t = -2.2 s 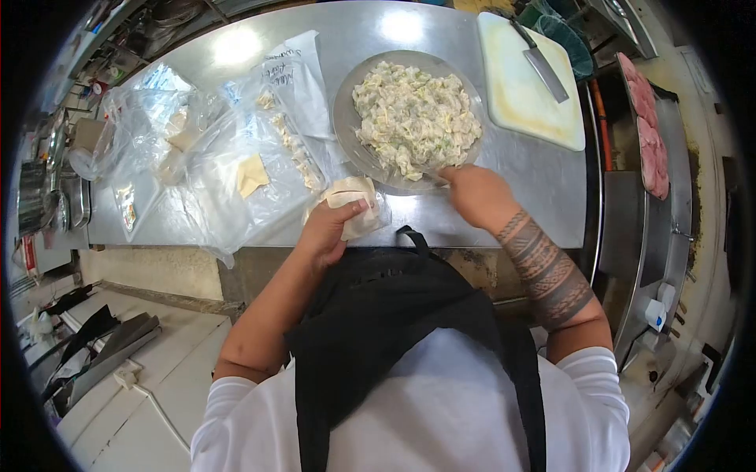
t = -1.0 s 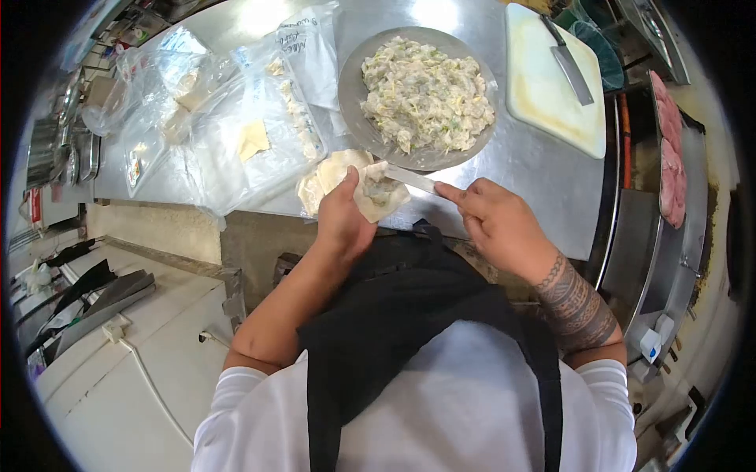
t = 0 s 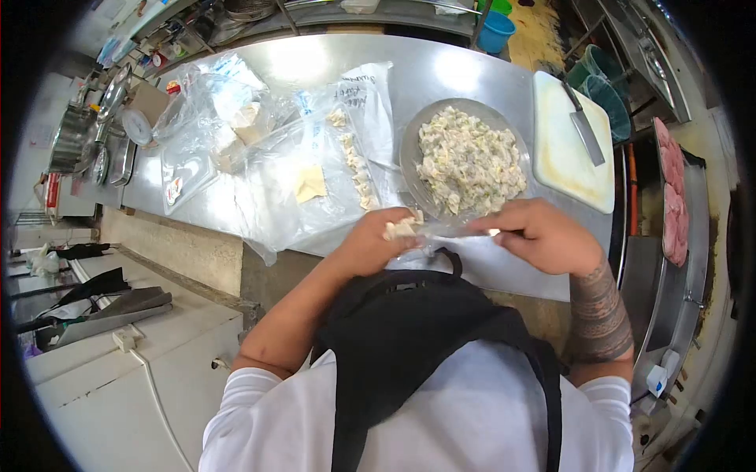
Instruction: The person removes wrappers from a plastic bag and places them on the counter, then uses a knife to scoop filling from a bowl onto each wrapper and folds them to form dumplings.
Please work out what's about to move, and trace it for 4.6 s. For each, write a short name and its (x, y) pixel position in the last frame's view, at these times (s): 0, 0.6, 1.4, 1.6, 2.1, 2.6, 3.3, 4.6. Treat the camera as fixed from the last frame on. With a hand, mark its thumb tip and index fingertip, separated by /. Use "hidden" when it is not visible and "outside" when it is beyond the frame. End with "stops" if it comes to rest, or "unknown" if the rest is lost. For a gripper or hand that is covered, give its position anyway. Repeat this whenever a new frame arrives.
small metal spreading knife: (455, 232) (507, 253) (506, 250) (505, 250) (395, 224) (396, 216) (422, 275) (476, 332)
pale dumpling wrapper: (402, 228) (319, 140) (342, 130) stops
left hand: (418, 240)/(419, 232) (334, 141)/(325, 139) (344, 142)/(346, 127) (348, 142)/(347, 127) (343, 175)/(344, 160) (359, 230)/(365, 220) (379, 259)/(381, 254) (357, 248)/(358, 237)
right hand: (500, 239)/(473, 222) (489, 271)/(487, 264) (488, 268)/(485, 263) (482, 266)/(483, 264) (409, 245)/(413, 239) (404, 237)/(409, 238) (443, 304)/(428, 295) (486, 346)/(492, 345)

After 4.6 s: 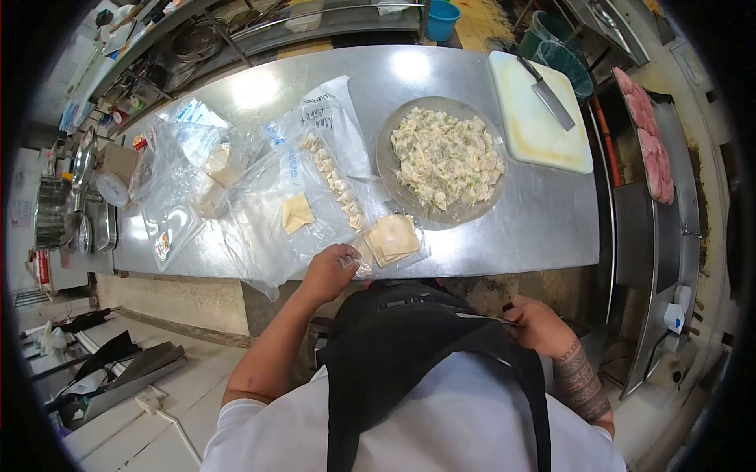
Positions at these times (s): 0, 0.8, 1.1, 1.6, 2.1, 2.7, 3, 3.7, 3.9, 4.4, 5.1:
small metal spreading knife: (489, 319) (507, 261) (525, 263) (477, 292) (468, 266) (473, 268) (465, 279) (379, 233) (381, 227) (384, 224) (407, 216)
left hand: (356, 265)/(355, 255) (472, 294)/(474, 288) (457, 285)/(457, 278) (446, 284)/(450, 277) (450, 299)/(457, 293) (452, 274)/(453, 266) (430, 302)/(442, 284) (339, 258)/(340, 252) (360, 270)/(360, 264) (381, 267)/(380, 259) (381, 247)/(373, 249)
right hand: (501, 330)/(507, 327) (482, 303)/(488, 300) (492, 297)/(491, 295) (472, 319)/(476, 313) (470, 302)/(474, 300) (469, 303)/(473, 302) (467, 317)/(470, 314) (396, 251)/(401, 249) (391, 250)/(397, 247) (394, 243)/(396, 244) (415, 223)/(418, 225)

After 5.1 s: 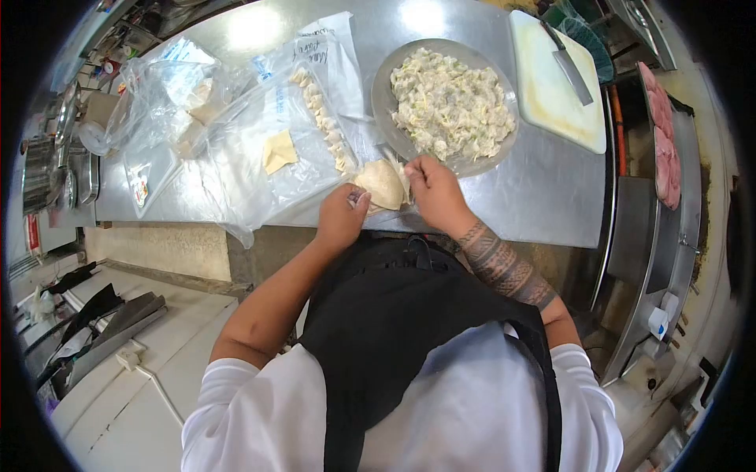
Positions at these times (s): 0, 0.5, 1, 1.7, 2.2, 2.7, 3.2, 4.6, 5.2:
small metal spreading knife: (400, 162) (438, 162) (474, 164) (477, 172) (480, 181) (483, 182) (498, 120) (418, 169) (471, 180)
pale dumpling wrapper: (382, 184) (402, 200) (416, 195) (446, 194) (445, 193) (454, 177) (428, 137) (389, 171) (288, 131)
left hand: (368, 195)/(359, 196) (400, 181)/(411, 179) (410, 181)/(411, 178) (428, 171)/(440, 165) (425, 174)/(439, 168) (428, 155)/(453, 147) (394, 116)/(424, 105) (416, 203)/(411, 170) (298, 115)/(299, 128)
right hand: (409, 170)/(412, 173) (462, 181)/(449, 164) (505, 175)/(487, 165) (508, 182)/(492, 173) (512, 200)/(494, 185) (525, 207)/(507, 185) (530, 163)/(515, 133) (487, 185)/(451, 170) (478, 208)/(471, 202)

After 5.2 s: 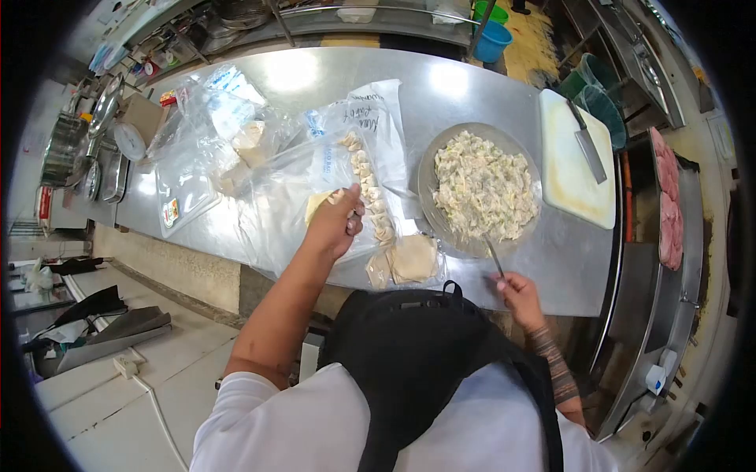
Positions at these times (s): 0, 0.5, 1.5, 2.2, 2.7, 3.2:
small metal spreading knife: (495, 260) (511, 273) (511, 273) (401, 252) (444, 246) (492, 239)
pale dumpling wrapper: (344, 201) (334, 156) (350, 148) stops
left hand: (355, 186)/(353, 199) (344, 162)/(332, 151) (353, 151)/(352, 144) (341, 202)/(342, 190) (399, 263)/(406, 261) (423, 258)/(429, 252)
right hand: (498, 286)/(493, 279) (491, 291)/(487, 288) (490, 290)/(486, 288) (408, 272)/(417, 270) (416, 262)/(416, 263) (509, 254)/(500, 240)

